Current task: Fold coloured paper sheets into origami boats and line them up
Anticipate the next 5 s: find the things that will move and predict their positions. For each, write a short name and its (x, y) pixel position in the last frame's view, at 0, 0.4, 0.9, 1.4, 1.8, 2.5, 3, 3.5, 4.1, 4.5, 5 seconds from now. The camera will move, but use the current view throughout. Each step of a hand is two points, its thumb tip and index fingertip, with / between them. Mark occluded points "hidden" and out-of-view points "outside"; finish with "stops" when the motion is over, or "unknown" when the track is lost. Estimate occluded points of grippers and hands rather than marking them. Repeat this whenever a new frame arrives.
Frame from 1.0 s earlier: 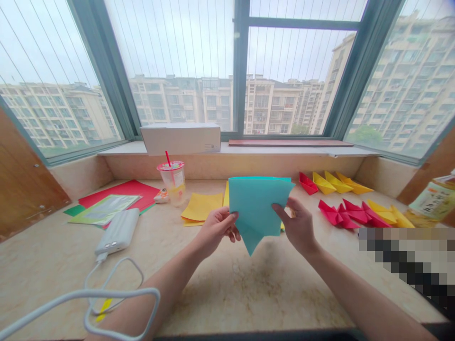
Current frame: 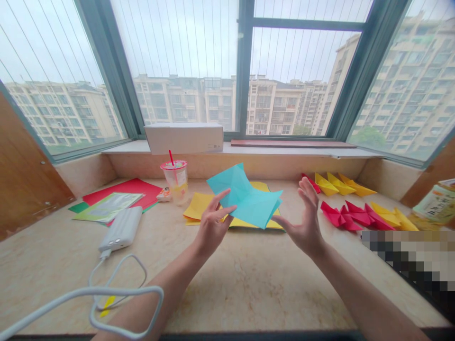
turquoise origami paper: (245, 199) (245, 203) (247, 196) (248, 200) (264, 242) (244, 245) (246, 236) (259, 214) (255, 214) (249, 206) (246, 205)
left hand: (237, 212)/(240, 209) (242, 214)/(229, 190) unknown
right hand: (273, 218)/(290, 192) (267, 227)/(255, 218) (263, 234)/(252, 231) (260, 218)/(264, 212) (297, 191)/(270, 202) (269, 233)/(251, 227) (273, 211)/(268, 197) (262, 220)/(266, 195) (263, 222)/(266, 197) (258, 230)/(260, 204) (254, 238)/(243, 217)

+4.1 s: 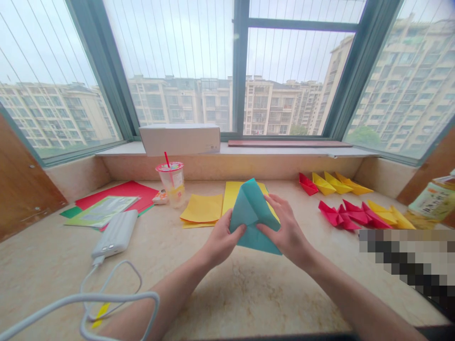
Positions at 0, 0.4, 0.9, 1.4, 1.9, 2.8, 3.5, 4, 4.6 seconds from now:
turquoise origami paper: (253, 216) (247, 208) (243, 207) (241, 210) (242, 217) (260, 206) (238, 202) (233, 208) (235, 210)
left hand: (251, 224)/(247, 214) (248, 221)/(239, 211) (244, 222)/(244, 210) (244, 220)/(249, 220) (245, 229)/(243, 234) (262, 247)/(263, 222) (233, 215)/(241, 206) (246, 231)/(252, 217) (236, 215)/(236, 202)
right hand: (261, 223)/(263, 198) (256, 232)/(257, 205) (252, 240)/(240, 219) (251, 233)/(251, 208) (250, 241)/(247, 212) (269, 215)/(274, 198) (256, 233)/(243, 221) (264, 231)/(247, 226) (263, 224)/(263, 216)

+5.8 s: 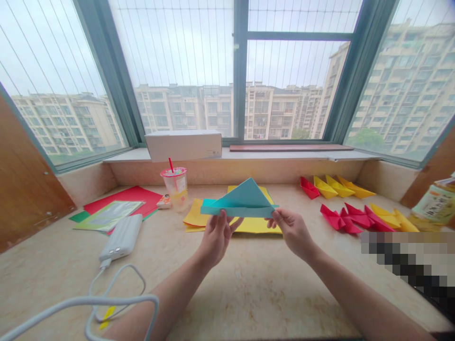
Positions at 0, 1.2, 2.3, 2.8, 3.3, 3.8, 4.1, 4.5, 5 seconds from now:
turquoise origami paper: (242, 202) (244, 200) (247, 201) (257, 197) (256, 194) (249, 198) (243, 197) (252, 203) (246, 217)
left hand: (222, 210)/(227, 200) (217, 205)/(213, 192) (225, 205)/(219, 203) (240, 224)/(237, 210) (230, 214)/(234, 205) (253, 223)/(254, 211) (249, 219)/(249, 209) (249, 219)/(248, 213) (254, 227)/(253, 251)
right hand: (272, 212)/(267, 222) (271, 214)/(265, 222) (279, 208)/(280, 207) (290, 200)/(288, 195) (287, 205)/(283, 197) (256, 230)/(247, 218) (254, 236)/(244, 215) (269, 209)/(263, 208) (267, 215)/(260, 222)

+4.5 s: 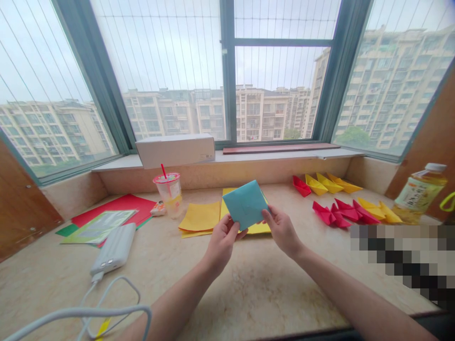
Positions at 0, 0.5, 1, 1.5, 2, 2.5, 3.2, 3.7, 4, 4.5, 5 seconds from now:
turquoise origami paper: (246, 205) (241, 219) (257, 238) (239, 218) (245, 215) (252, 221) (252, 217) (254, 223) (251, 226) (245, 224) (249, 221)
left hand: (243, 221)/(243, 215) (249, 228)/(250, 253) (262, 254)/(255, 268) (244, 225)/(255, 242) (230, 216)/(225, 200) (241, 225)/(242, 218) (235, 219)/(232, 212) (238, 223)/(236, 231) (235, 219)/(231, 205) (237, 221)/(239, 210) (252, 240)/(237, 204)
right hand: (263, 210)/(257, 209) (261, 215)/(255, 223) (267, 211)/(264, 226) (257, 241)/(249, 221) (261, 229)/(254, 219) (269, 217)/(265, 225) (272, 215)/(270, 217) (271, 213)/(272, 218) (266, 213)/(271, 208) (258, 221)/(258, 204) (257, 229)/(250, 223)

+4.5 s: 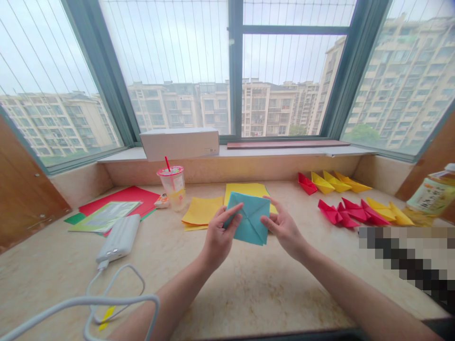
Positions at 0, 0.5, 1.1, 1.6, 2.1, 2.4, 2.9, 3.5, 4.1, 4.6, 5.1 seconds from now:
turquoise origami paper: (248, 219) (252, 216) (257, 221) (259, 238) (264, 261) (265, 252) (255, 231) (253, 234) (255, 220) (253, 233) (257, 231)
left hand: (240, 216)/(243, 205) (255, 235)/(241, 199) (254, 231)/(259, 239) (265, 247)/(252, 260) (271, 265)/(262, 284) (267, 245)/(264, 258) (256, 225)/(255, 233) (254, 226)/(252, 240) (250, 222)/(242, 224) (251, 221)/(250, 227) (265, 253)/(263, 219)
right hand: (262, 217)/(262, 200) (260, 225)/(254, 219) (262, 221)/(266, 212) (259, 234)/(270, 244) (265, 232)/(284, 250) (275, 224)/(281, 245) (262, 226)/(252, 230) (255, 226)/(255, 230) (258, 225)/(268, 220) (255, 226)/(254, 217) (258, 217)/(260, 218)

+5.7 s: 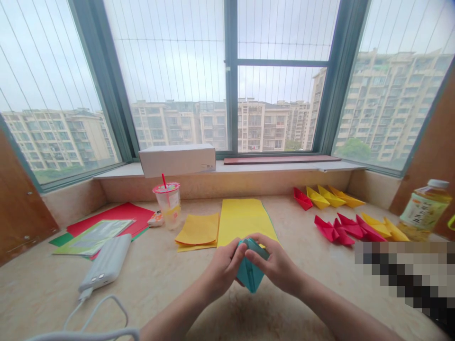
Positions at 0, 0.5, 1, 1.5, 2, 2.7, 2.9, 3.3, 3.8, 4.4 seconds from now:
turquoise origami paper: (250, 267) (252, 258) (249, 243) (259, 242) (258, 253) (255, 246) (249, 235) (248, 235) (253, 237) (258, 235)
left hand: (247, 246)/(249, 257) (256, 256)/(249, 254) (237, 237)/(233, 238) (248, 251)/(243, 263) (248, 262)/(254, 254) (248, 249)/(252, 234) (241, 242)/(244, 225) (240, 245)/(243, 225) (243, 256)/(254, 236) (246, 256)/(247, 226)
right hand: (247, 253)/(244, 246) (251, 241)/(248, 237) (270, 222)/(270, 224) (282, 219)/(282, 219) (278, 229)/(278, 226) (278, 231)/(269, 220) (276, 235)/(263, 221) (269, 241)/(251, 227) (261, 248)/(253, 236) (258, 241)/(276, 205)

